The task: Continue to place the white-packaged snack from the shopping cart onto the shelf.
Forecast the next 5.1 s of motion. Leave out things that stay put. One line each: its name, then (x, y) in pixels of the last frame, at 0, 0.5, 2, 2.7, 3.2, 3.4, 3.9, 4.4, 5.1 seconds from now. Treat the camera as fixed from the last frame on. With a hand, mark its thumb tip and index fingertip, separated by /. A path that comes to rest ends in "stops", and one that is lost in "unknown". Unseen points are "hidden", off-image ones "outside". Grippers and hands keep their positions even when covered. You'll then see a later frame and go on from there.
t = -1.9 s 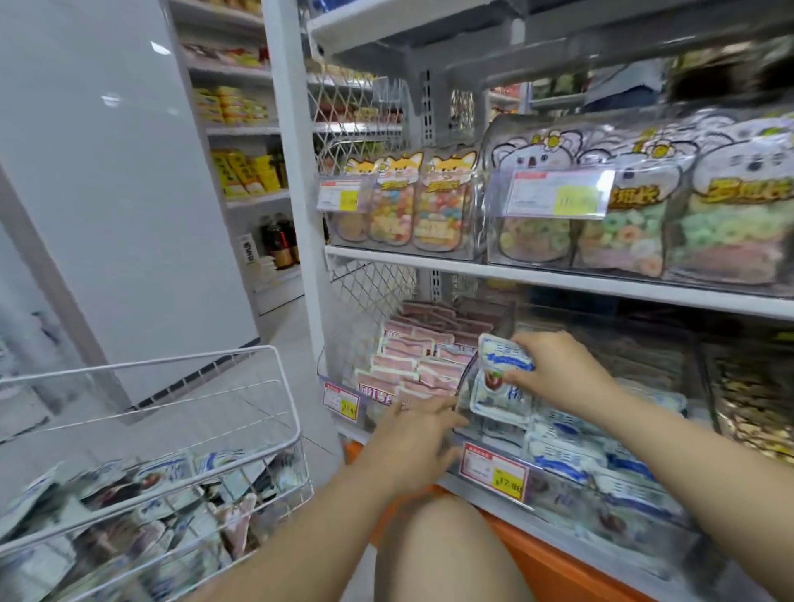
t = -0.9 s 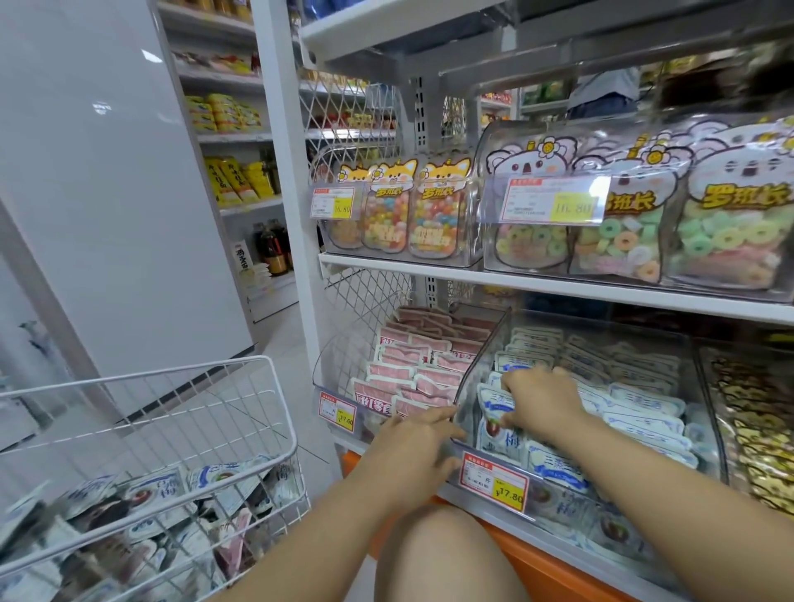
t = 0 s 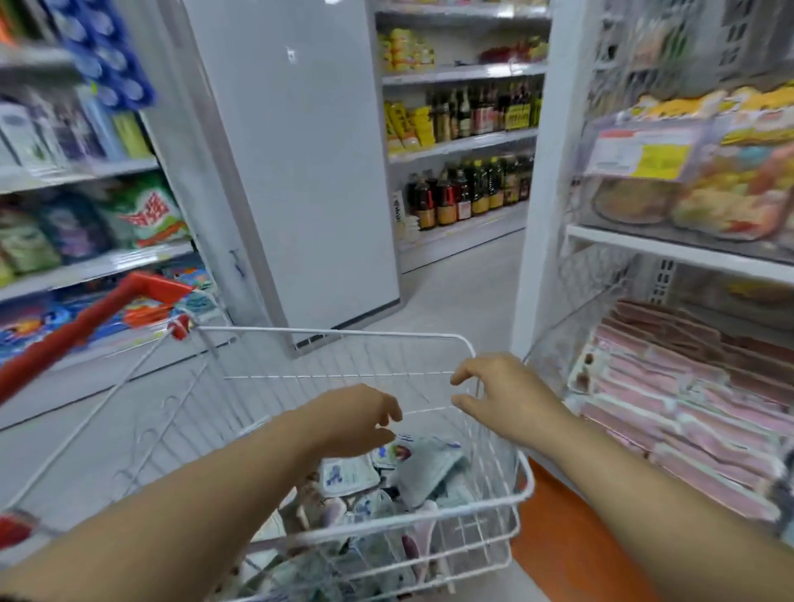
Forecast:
white and blue snack packet: (426, 468) (441, 456) outside outside outside hidden hidden hidden hidden
white and blue snack packet: hidden (450, 468) (450, 468) (450, 468) (450, 468) (450, 468) (450, 468) (448, 470) (425, 394)
left hand: (393, 432)/(400, 415) (438, 499)/(439, 443) outside outside (779, 487)/outside (555, 424)/(567, 398) (395, 432)/(403, 412) (446, 463)/(432, 422) (425, 396)/(426, 362)
right hand: (450, 397)/(448, 383) (454, 388)/(450, 373) outside outside outside (668, 465)/(655, 434) (447, 397)/(443, 384) (451, 395)/(444, 382) (454, 392)/(453, 343)

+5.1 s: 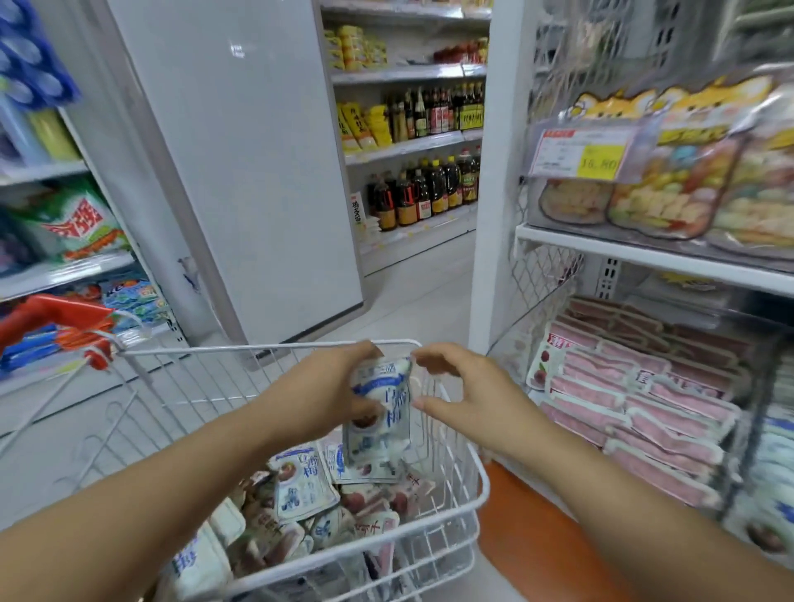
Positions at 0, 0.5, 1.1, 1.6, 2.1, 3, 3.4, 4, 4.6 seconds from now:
white and blue snack packet: (378, 411) (674, 427) outside (789, 544) hidden hidden hidden hidden hidden
white and blue snack packet: (301, 482) (301, 482) (301, 482) (301, 482) (301, 482) (303, 485) (330, 434) (656, 438) outside
left hand: (382, 410)/(382, 374) (699, 433)/(689, 367) outside (765, 526)/(775, 470) (397, 417)/(407, 393) (265, 477)/(270, 454) (297, 429)/(286, 389) (614, 428)/(593, 383) (750, 513)/(745, 469)
right hand: (411, 404)/(408, 352) (674, 436)/(678, 392) outside outside (460, 426)/(458, 406) (279, 491)/(313, 424) (310, 452)/(315, 424) (612, 406)/(612, 338) (791, 534)/outside

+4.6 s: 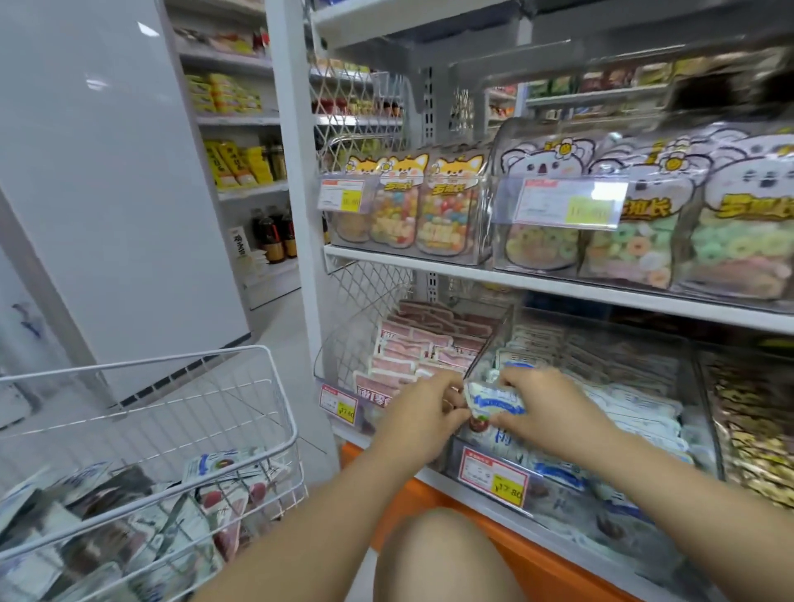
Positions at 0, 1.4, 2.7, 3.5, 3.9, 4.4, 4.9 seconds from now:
pink and white snack packet: hidden hidden (248, 515) (229, 381) (364, 362) (493, 390) (406, 317)
left hand: (467, 416)/(467, 390) (165, 440)/(183, 420) (175, 459)/(184, 445) (227, 371)/(220, 348) (365, 350)/(342, 302) (490, 372)/(481, 337) (327, 348)/(339, 334)
right hand: (485, 422)/(497, 396) (225, 446)/(236, 450) (245, 544)/(261, 528) (246, 390)/(258, 380) (366, 363)/(362, 329) (491, 391)/(491, 353) (415, 328)/(416, 313)

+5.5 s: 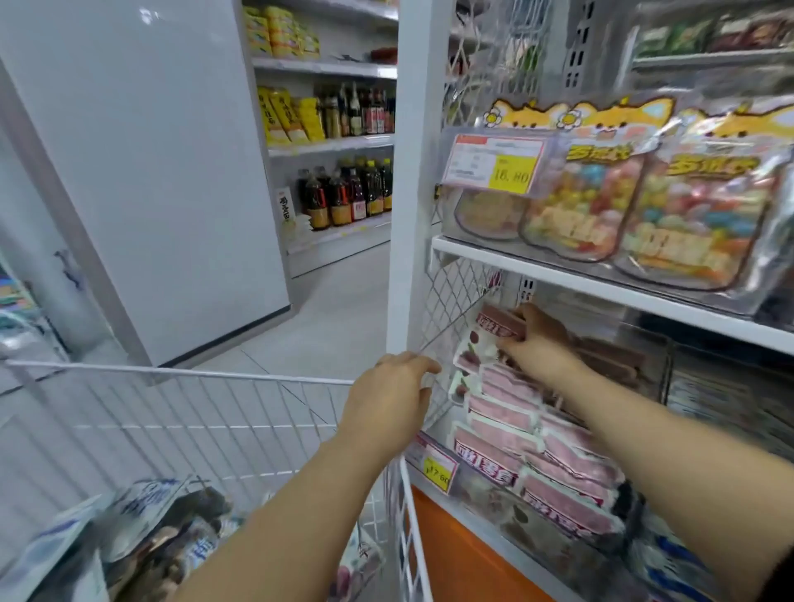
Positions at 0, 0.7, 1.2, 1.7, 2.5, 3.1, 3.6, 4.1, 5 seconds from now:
pink and white snack packet: (489, 339) (465, 380) (460, 383) (466, 375) stops
white and blue snack packet: (314, 516) (314, 516) (314, 516) (314, 516) (320, 518) (418, 462) (759, 518) (710, 557) (668, 567)
left hand: (426, 381)/(440, 361) (427, 381)/(440, 358) (428, 382)/(439, 362) (265, 452)/(274, 433) (296, 502)/(267, 472) (428, 430)/(429, 416) (763, 509)/(775, 449) (703, 543)/(723, 483) (616, 559)/(622, 553)
right hand: (493, 345)/(507, 325) (469, 375)/(490, 362) (466, 358)/(480, 357) (338, 459)/(334, 434) (332, 456)/(330, 434) (418, 484)/(424, 431) (769, 559)/outside (699, 576)/(748, 540) (698, 590)/(702, 572)

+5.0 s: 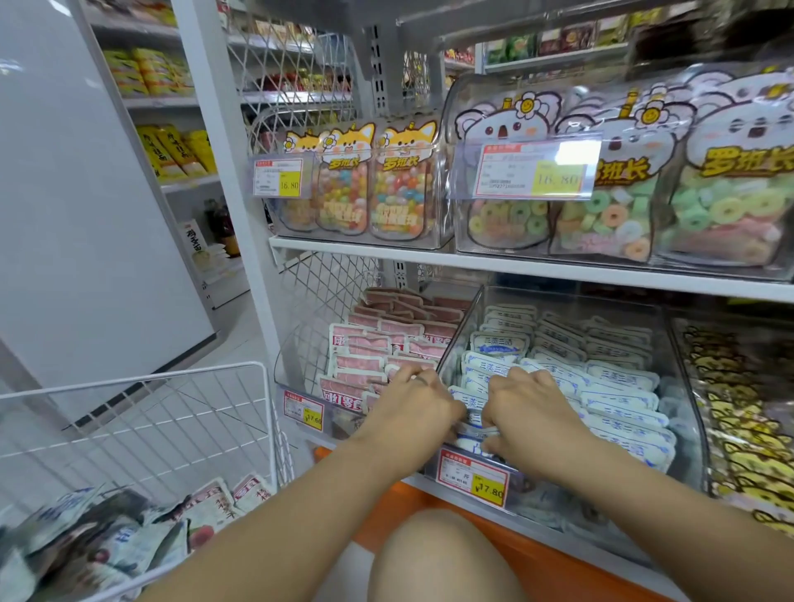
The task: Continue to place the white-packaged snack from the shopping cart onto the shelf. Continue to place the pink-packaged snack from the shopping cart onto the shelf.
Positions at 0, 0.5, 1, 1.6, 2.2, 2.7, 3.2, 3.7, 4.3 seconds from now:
pink and white snack packet: hidden hidden hidden hidden hidden (9, 596) (35, 544) (171, 384) (322, 309)
white and blue snack packet: hidden hidden hidden hidden (52, 567) (161, 586) stops
left hand: (435, 438)/(440, 432) (441, 439)/(447, 428) (342, 391)/(353, 375) (8, 519)/(28, 483) (45, 554)/(49, 534) outside outside (162, 388)/(137, 354) (276, 334)/(281, 325)
right hand: (479, 438)/(487, 428) (476, 437)/(492, 434) (350, 395)/(353, 387) (135, 493)/(137, 480) (83, 526)/(30, 545) (36, 590)/(11, 596) (71, 527)/(74, 515) (196, 418)/(192, 404) (333, 321)/(331, 305)

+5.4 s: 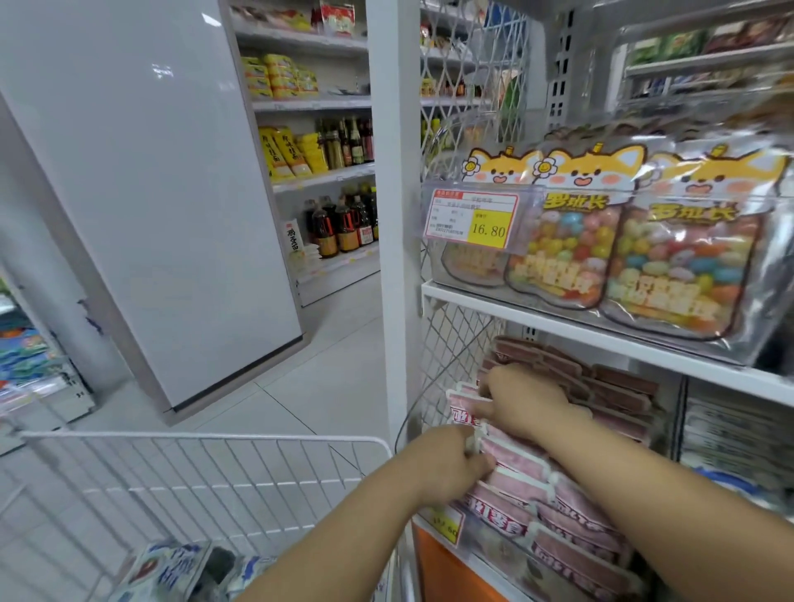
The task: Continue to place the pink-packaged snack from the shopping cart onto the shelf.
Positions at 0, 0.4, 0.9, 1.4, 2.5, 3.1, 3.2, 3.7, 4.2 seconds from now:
pink and white snack packet: hidden hidden outside outside (441, 412) (452, 432) (450, 437) (436, 466) (436, 466)
left hand: (491, 458)/(475, 447) (303, 491)/(314, 462) outside/(23, 601) outside (447, 426)/(433, 401) (410, 452)/(421, 448) (411, 456)/(419, 450) (380, 446)/(390, 432) outside/(168, 563)
right hand: (464, 411)/(492, 410) (349, 470)/(349, 457) outside outside (450, 397)/(474, 397) (453, 406)/(474, 407) (452, 409)/(473, 414) (421, 420)/(430, 412) (304, 505)/(312, 491)

